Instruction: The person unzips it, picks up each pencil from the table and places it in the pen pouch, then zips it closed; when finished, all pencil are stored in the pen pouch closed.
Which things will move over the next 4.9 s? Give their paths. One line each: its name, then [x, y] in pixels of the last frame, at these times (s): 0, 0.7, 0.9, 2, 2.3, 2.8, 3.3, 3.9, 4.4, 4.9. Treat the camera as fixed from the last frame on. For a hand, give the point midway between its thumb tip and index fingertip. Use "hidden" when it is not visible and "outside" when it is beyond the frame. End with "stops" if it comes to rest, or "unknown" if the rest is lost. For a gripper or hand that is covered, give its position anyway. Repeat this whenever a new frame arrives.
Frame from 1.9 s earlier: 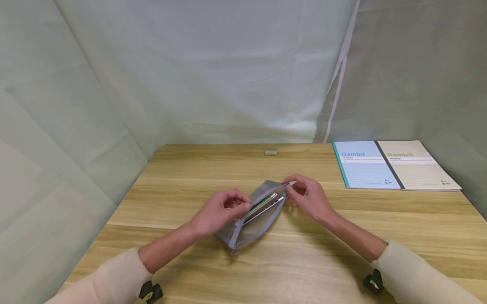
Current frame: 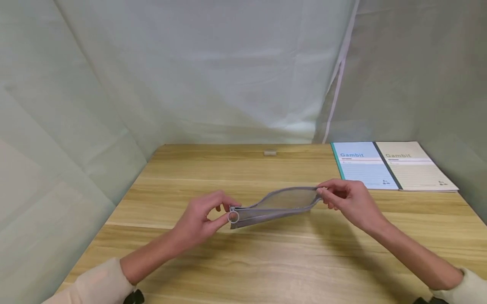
gray mesh zippered pen pouch: [275, 209] [278, 205] [279, 207] [278, 211] [284, 208] [288, 207] [289, 208] [287, 209] [281, 210] [277, 212]
left hand: [230, 213] [231, 201] [231, 201] [230, 202] [229, 202] [227, 201] [228, 202] stops
right hand: [310, 194] [306, 199] [308, 199] [252, 206] [230, 209] [224, 210] [225, 207] [230, 200] [237, 199] [256, 198]

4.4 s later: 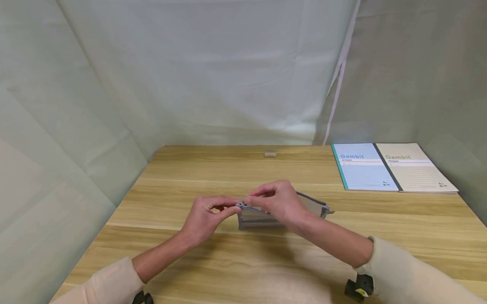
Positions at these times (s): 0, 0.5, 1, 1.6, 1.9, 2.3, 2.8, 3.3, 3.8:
left hand: [233, 208] [231, 206] [227, 207] [221, 207] [224, 207] [225, 206] [223, 206] [226, 218] [230, 228]
right hand: [238, 201] [257, 200] [282, 198] [324, 192] [329, 195] [330, 198] [325, 199] [330, 208] [329, 223]

